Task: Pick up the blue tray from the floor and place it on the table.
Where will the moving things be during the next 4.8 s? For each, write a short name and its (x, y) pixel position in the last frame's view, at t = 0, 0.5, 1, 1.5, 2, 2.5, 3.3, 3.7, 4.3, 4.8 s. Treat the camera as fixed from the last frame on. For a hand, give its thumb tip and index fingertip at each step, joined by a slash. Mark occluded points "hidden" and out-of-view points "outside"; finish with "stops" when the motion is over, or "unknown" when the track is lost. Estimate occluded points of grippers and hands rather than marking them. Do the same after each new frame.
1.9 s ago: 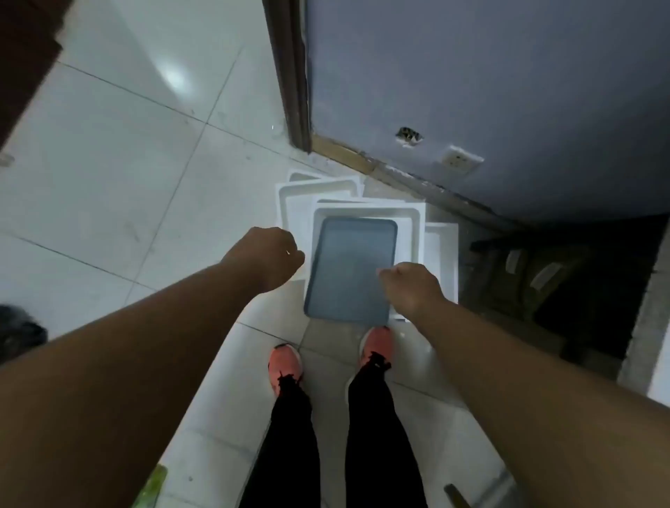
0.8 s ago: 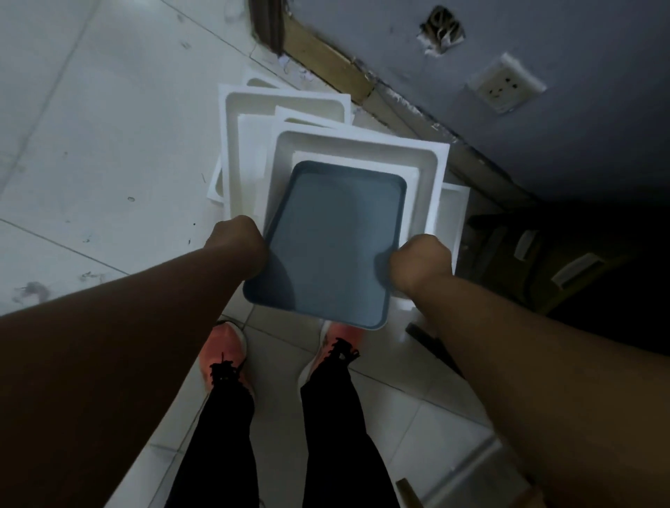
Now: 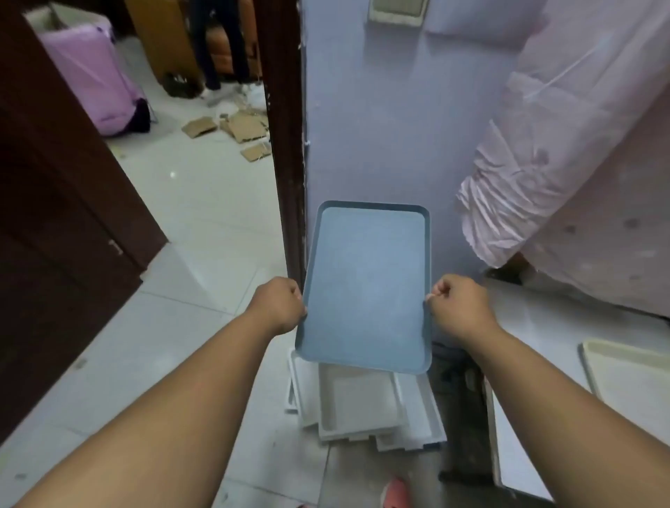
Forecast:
blue tray: (367, 285) (665, 253) outside outside outside outside outside (666, 438) (660, 438) (648, 413)
left hand: (299, 309)/(298, 309) (469, 278)/(465, 292) outside outside outside (637, 447)/(621, 450) (608, 351)/(593, 333) (593, 345)/(585, 332) (585, 346)/(578, 332) (589, 327)/(583, 331)
right hand: (434, 298)/(437, 305) outside outside outside outside outside outside outside outside outside/(664, 341)

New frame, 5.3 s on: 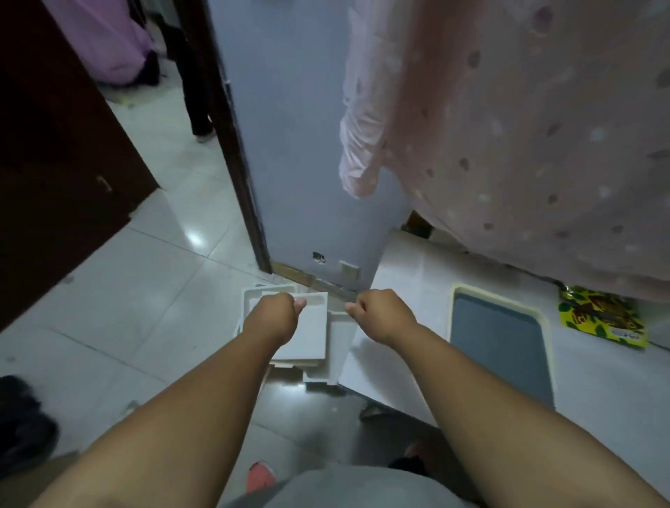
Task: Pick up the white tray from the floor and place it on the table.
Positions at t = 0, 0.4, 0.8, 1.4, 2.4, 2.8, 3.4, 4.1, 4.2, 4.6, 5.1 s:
white plastic tray: (301, 328) (301, 328) (301, 328) (301, 328) (288, 315) (289, 315) (279, 286) (213, 123) (199, 93) outside outside
left hand: (298, 297)/(286, 317) (149, 346)/(158, 314) (177, 324)/(183, 334) (219, 318)/(225, 327) (275, 313)/(280, 296) (268, 310)/(278, 292) (251, 273)/(253, 265) (155, 146)/(151, 138) (140, 122)/(133, 112) (121, 5)/outside outside
right hand: (349, 303)/(364, 321) (247, 315)/(250, 318) (255, 305)/(275, 319) (284, 311)/(286, 319) (279, 355)/(272, 360) (273, 355)/(271, 361) (286, 327)/(284, 338) (275, 171)/(279, 181) (270, 143)/(273, 151) (288, 43)/(286, 45) outside

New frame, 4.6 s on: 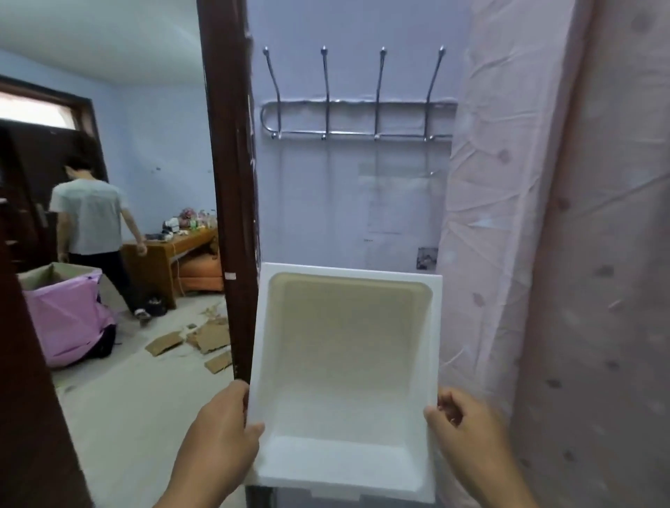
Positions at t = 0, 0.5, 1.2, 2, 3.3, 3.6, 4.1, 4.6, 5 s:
white plastic tray: (345, 382) (448, 332) outside outside outside outside outside outside outside
left hand: (262, 412)/(258, 407) (364, 366)/(353, 359) outside outside outside outside outside outside outside
right hand: (429, 413)/(433, 419) (570, 383)/(563, 382) outside outside outside outside outside outside outside

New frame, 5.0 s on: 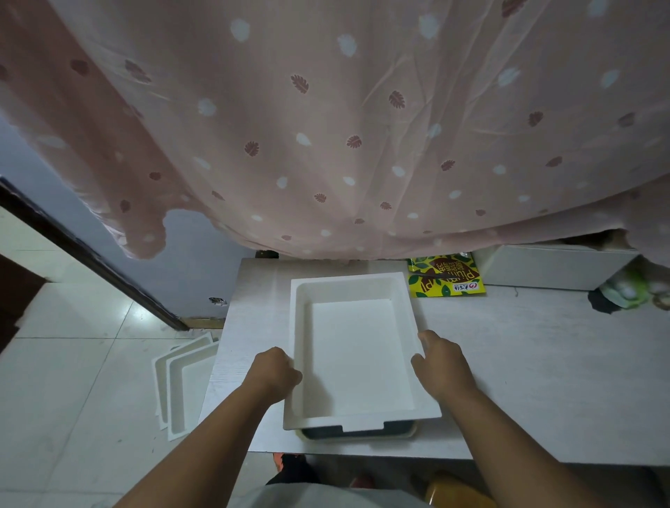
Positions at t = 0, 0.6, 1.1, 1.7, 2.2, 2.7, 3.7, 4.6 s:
white plastic tray: (356, 349) (353, 347) (352, 344) (352, 343) (353, 343) (380, 339) stops
left hand: (292, 376)/(286, 380) (290, 374)/(285, 379) (289, 373)/(285, 375) (300, 361)/(292, 324) (294, 338)/(287, 314) (198, 362)/(207, 353) outside (130, 402)/(138, 401)
right hand: (419, 353)/(421, 331) (417, 355)/(419, 336) (417, 356)/(419, 340) (413, 351)/(418, 335) (390, 334)/(401, 320) (257, 353)/(259, 355) (57, 456)/(72, 456) (175, 398)/(179, 400)

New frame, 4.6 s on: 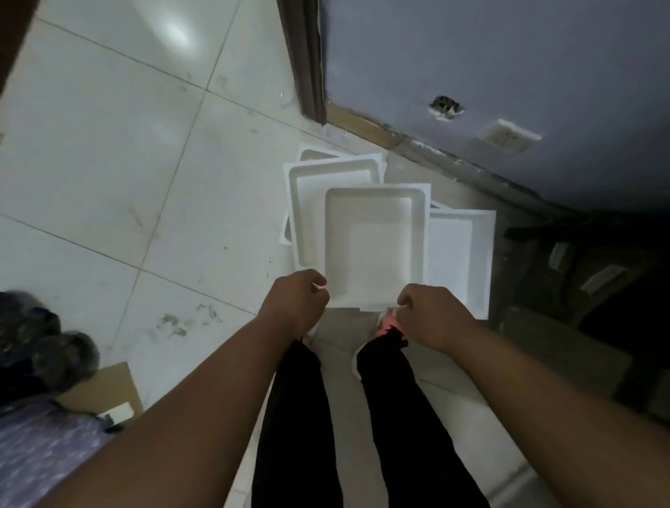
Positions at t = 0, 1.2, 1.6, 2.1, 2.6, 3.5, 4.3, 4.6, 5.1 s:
white plastic tray: (376, 247) (371, 226) outside hidden hidden hidden hidden hidden hidden
left hand: (323, 287)/(325, 280) (303, 251)/(306, 248) (130, 60)/(138, 28) unknown
right hand: (399, 308)/(396, 305) (440, 242)/(438, 247) (632, 73)/(604, 102) unknown

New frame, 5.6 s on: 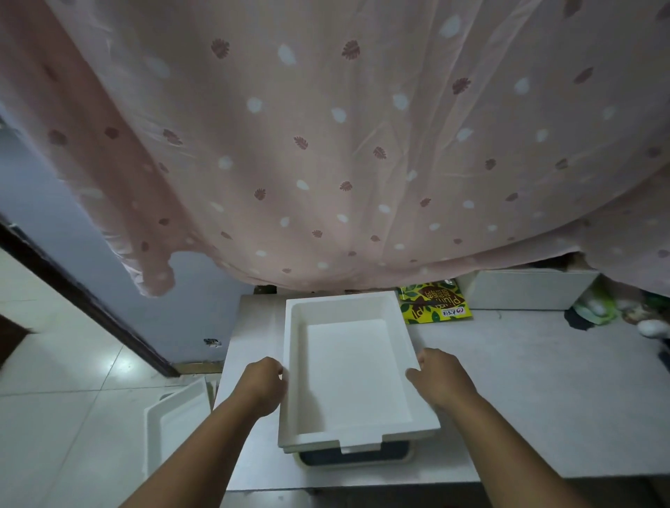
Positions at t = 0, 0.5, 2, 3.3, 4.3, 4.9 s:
white plastic tray: (353, 369) (353, 370) (422, 353) stops
white plastic tray: (221, 414) (221, 414) (221, 414) (221, 414) (248, 421) (131, 346)
left hand: (281, 377)/(285, 381) (287, 393)/(279, 371) (10, 475)/(25, 467) (171, 442)/(176, 443) (220, 446)/(219, 449) (82, 370)/(73, 375)
right hand: (411, 369)/(420, 377) (406, 357)/(411, 346) (104, 423)/(127, 404) (206, 433)/(215, 429) (287, 406)/(295, 407) (184, 347)/(183, 351)

